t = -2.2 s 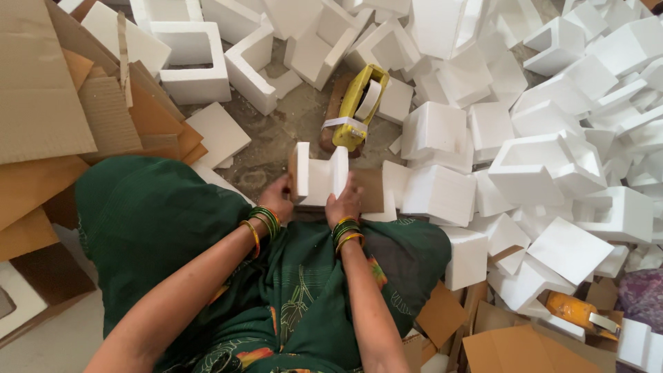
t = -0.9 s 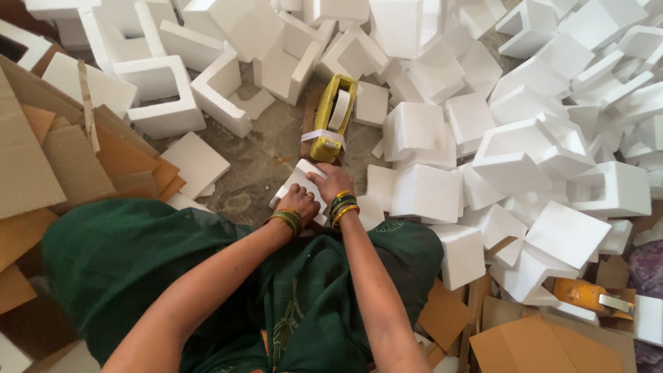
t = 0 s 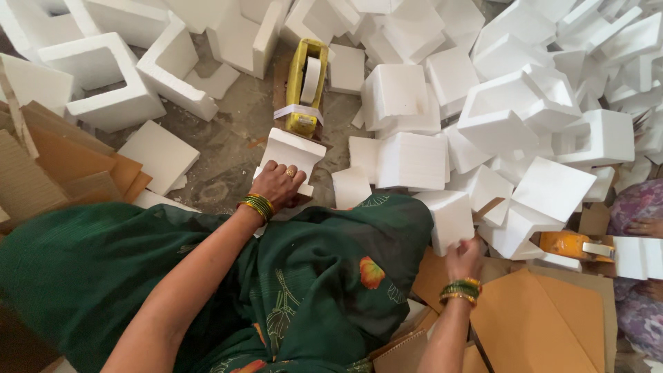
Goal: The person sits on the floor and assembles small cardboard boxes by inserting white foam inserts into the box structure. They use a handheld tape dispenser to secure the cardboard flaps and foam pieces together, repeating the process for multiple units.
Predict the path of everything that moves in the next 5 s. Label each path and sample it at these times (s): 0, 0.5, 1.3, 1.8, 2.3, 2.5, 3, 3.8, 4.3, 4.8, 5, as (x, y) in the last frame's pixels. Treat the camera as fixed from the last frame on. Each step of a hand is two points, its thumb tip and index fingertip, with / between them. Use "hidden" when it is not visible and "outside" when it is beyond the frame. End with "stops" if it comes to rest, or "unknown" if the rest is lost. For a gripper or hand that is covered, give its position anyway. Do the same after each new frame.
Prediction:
white U-shaped foam insert: (289, 165) (291, 165) (284, 160) (273, 141) (285, 163) (293, 173) stops
brown rectangular cardboard strip: (433, 280) (411, 317) (329, 174) (297, 161) (295, 168) (291, 172) stops
left hand: (300, 195)/(296, 179) (298, 195)/(301, 186) (284, 191)/(293, 169) (285, 161)/(278, 152) (277, 162)/(273, 158) (278, 163)/(271, 156) (278, 161)/(263, 144) (274, 160)/(268, 142) (273, 175)/(272, 141) (275, 175)/(267, 141) (275, 169)/(265, 140)
right hand: (454, 243)/(465, 239) (418, 276)/(425, 257) (354, 178)/(357, 175) (310, 167)/(310, 166) (298, 167)/(305, 168) (294, 169)/(309, 164) (298, 165)/(318, 160) (286, 185)/(306, 168) (297, 167)/(332, 146) (304, 166)/(324, 163) (308, 166)/(319, 167)

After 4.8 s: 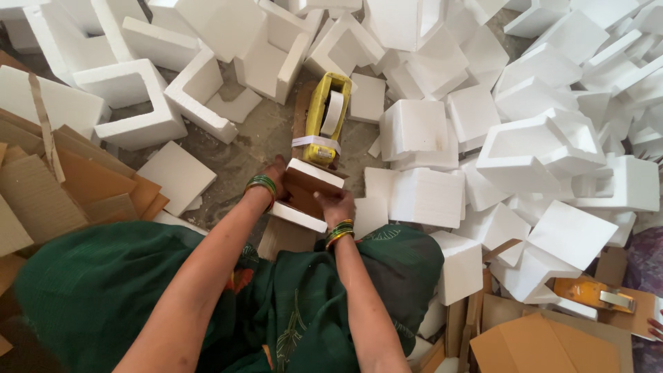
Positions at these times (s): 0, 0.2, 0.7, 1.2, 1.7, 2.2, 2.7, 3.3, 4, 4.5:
left hand: (289, 198)/(282, 163) (289, 192)/(280, 163) (279, 179)/(286, 175) (282, 179)/(286, 175) (289, 177)/(276, 166) (313, 175)/(279, 138) (312, 171)/(281, 137) (310, 172)/(295, 138) (304, 175)/(297, 133) (304, 173)/(307, 142)
right hand: (318, 191)/(339, 188) (322, 190)/(333, 192) (319, 188)/(326, 196) (319, 189)/(329, 198) (286, 227)/(295, 205) (297, 225)/(295, 206) (336, 191)/(336, 169) (326, 184)/(344, 168) (327, 184)/(352, 162) (328, 182)/(343, 158)

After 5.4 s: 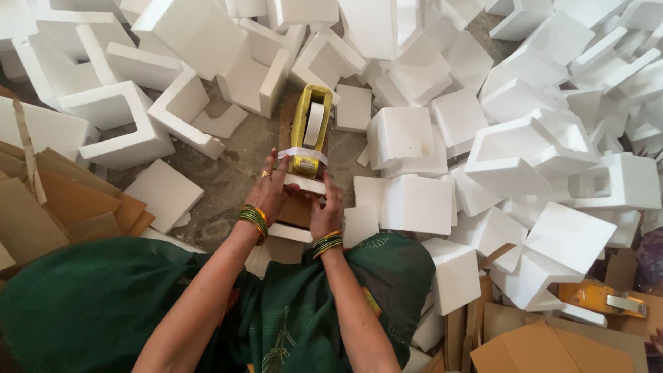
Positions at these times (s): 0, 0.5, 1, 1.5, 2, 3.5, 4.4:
left hand: (290, 188)/(284, 152) (295, 184)/(284, 168) (293, 184)/(284, 169) (291, 185)/(287, 167) (295, 193)/(283, 166) (295, 194)/(302, 181) (305, 203)/(295, 181)
right hand: (311, 196)/(327, 172) (315, 195)/(332, 176) (314, 197)/(325, 177) (309, 195)/(319, 180) (314, 199)/(317, 179) (308, 217)/(308, 218) (315, 199)/(315, 196)

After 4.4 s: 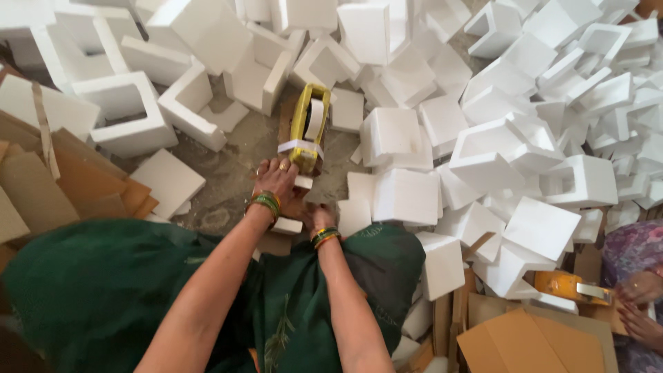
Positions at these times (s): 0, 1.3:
left hand: (302, 194)/(293, 172) (292, 184)/(290, 163)
right hand: (311, 193)/(310, 191) (305, 189)/(308, 169)

